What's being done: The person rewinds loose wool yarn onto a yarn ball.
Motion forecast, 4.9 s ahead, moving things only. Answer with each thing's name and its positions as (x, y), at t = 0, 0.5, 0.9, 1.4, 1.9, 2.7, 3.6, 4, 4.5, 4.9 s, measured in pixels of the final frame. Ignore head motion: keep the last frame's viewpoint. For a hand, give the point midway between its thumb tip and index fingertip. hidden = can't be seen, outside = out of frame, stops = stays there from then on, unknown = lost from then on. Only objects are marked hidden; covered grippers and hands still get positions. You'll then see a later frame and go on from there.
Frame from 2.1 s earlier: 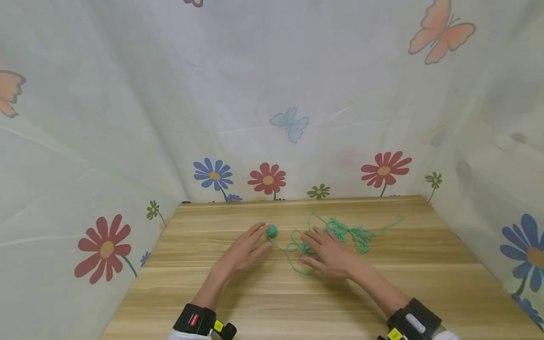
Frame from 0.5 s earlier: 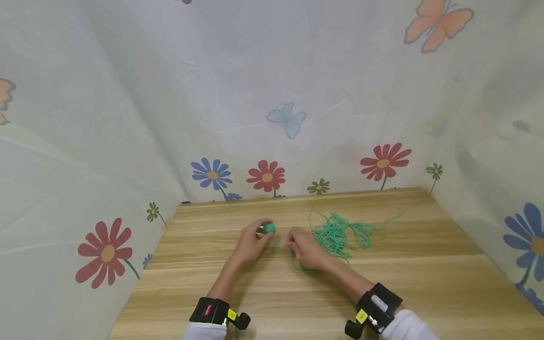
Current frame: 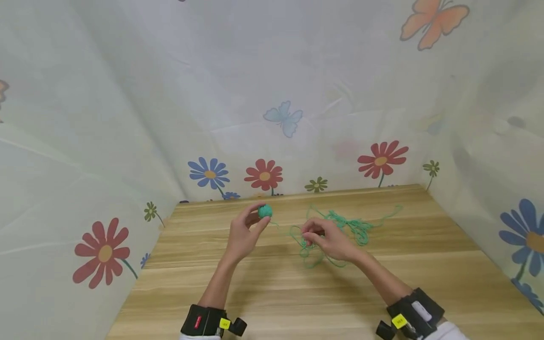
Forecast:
small green yarn ball: (265, 212) (273, 207) (281, 206) (278, 202) (272, 198) (280, 202) (301, 219) (293, 207) (286, 199) (290, 201)
loose green yarn: (340, 231) (336, 235) (336, 235) (331, 240) (333, 241) (331, 236) (326, 236) (322, 238) (324, 236) (318, 232)
left hand: (272, 211) (279, 207) (287, 207) (281, 201) (276, 198) (283, 203) (301, 220) (294, 209) (288, 201) (293, 203)
right hand: (307, 234) (313, 237) (291, 221) (293, 219) (290, 219) (291, 230) (305, 207) (301, 211) (298, 226) (299, 218)

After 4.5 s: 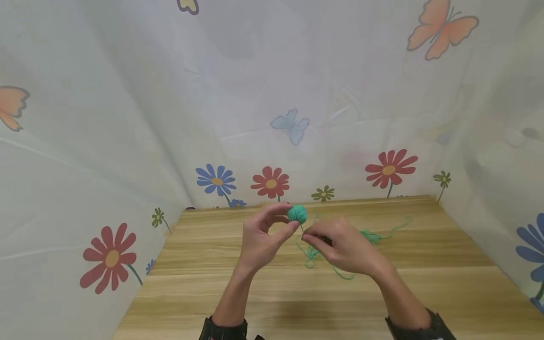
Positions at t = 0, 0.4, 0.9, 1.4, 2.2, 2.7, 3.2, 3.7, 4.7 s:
small green yarn ball: (298, 214) (302, 217) (310, 228) (314, 235) (300, 215) (303, 219) (310, 230) (314, 238) (298, 215)
left hand: (298, 216) (303, 218) (311, 228) (313, 235) (301, 216) (304, 220) (312, 230) (311, 237) (299, 217)
right hand: (308, 242) (310, 235) (316, 223) (320, 217) (308, 245) (314, 239) (318, 224) (319, 216) (308, 246)

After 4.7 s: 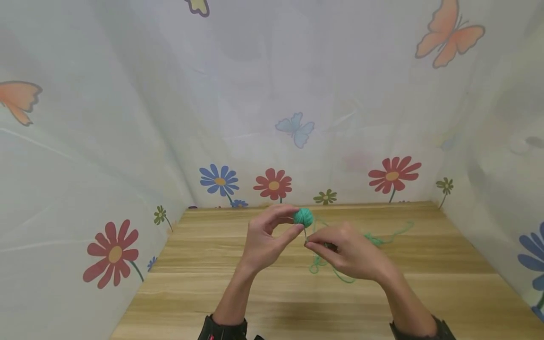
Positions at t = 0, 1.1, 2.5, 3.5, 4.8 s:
small green yarn ball: (303, 217) (317, 238) (307, 221) (316, 236) (305, 219)
left hand: (304, 219) (316, 237) (307, 221) (316, 235) (305, 220)
right hand: (312, 249) (321, 225) (317, 249) (323, 227) (312, 244)

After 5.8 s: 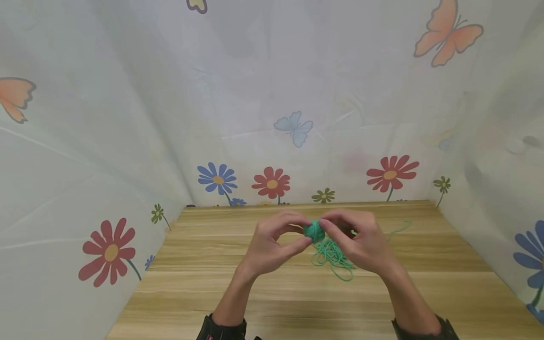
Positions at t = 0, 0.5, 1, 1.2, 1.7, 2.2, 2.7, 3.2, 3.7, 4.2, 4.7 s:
small green yarn ball: (314, 232) (317, 235) (317, 232) (313, 226) (307, 218) (313, 225) (317, 234) (320, 239) (315, 233) (307, 219) (308, 221)
left hand: (313, 231) (315, 234) (313, 232) (310, 226) (307, 220) (312, 226) (316, 233) (317, 237) (312, 233) (305, 220) (308, 222)
right hand: (325, 225) (323, 222) (319, 223) (316, 234) (317, 249) (324, 243) (327, 229) (326, 224) (318, 225) (310, 243) (321, 239)

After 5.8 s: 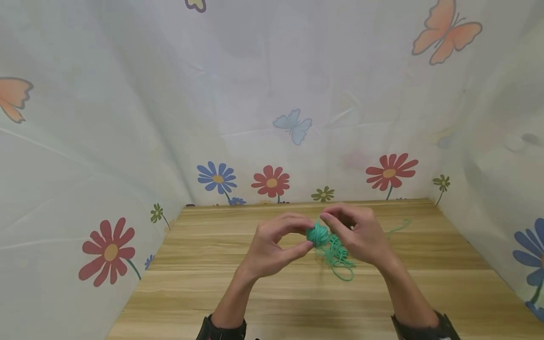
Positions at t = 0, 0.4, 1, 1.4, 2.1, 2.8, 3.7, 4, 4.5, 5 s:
small green yarn ball: (318, 235) (316, 233) (306, 219) (305, 217) (316, 231) (320, 239) (304, 217) (304, 218) (311, 224) (317, 235)
loose green yarn: (337, 253) (339, 251) (342, 256) (344, 258) stops
left hand: (315, 234) (313, 232) (304, 220) (304, 217) (316, 231) (316, 237) (303, 218) (304, 217) (310, 225) (316, 233)
right hand: (325, 218) (324, 215) (311, 244) (318, 247) (325, 229) (327, 216) (313, 246) (318, 247) (326, 238) (325, 230)

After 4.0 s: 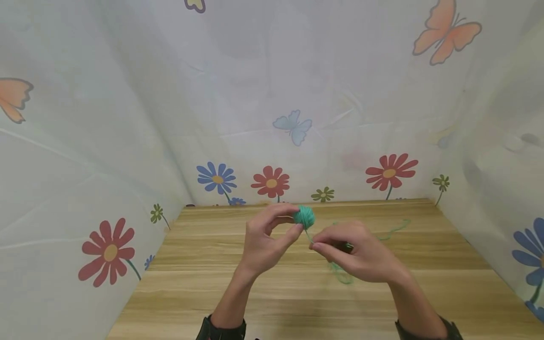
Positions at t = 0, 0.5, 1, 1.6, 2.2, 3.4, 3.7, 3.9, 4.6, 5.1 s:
small green yarn ball: (304, 218) (310, 224) (317, 235) (319, 242) (310, 225) (316, 235) (319, 240) (321, 243) (312, 228) (304, 218)
left hand: (304, 218) (310, 226) (316, 233) (317, 241) (308, 225) (316, 234) (318, 239) (318, 242) (308, 229) (302, 219)
right hand: (318, 248) (326, 238) (325, 230) (329, 214) (316, 241) (325, 234) (325, 229) (324, 227) (316, 229) (311, 246)

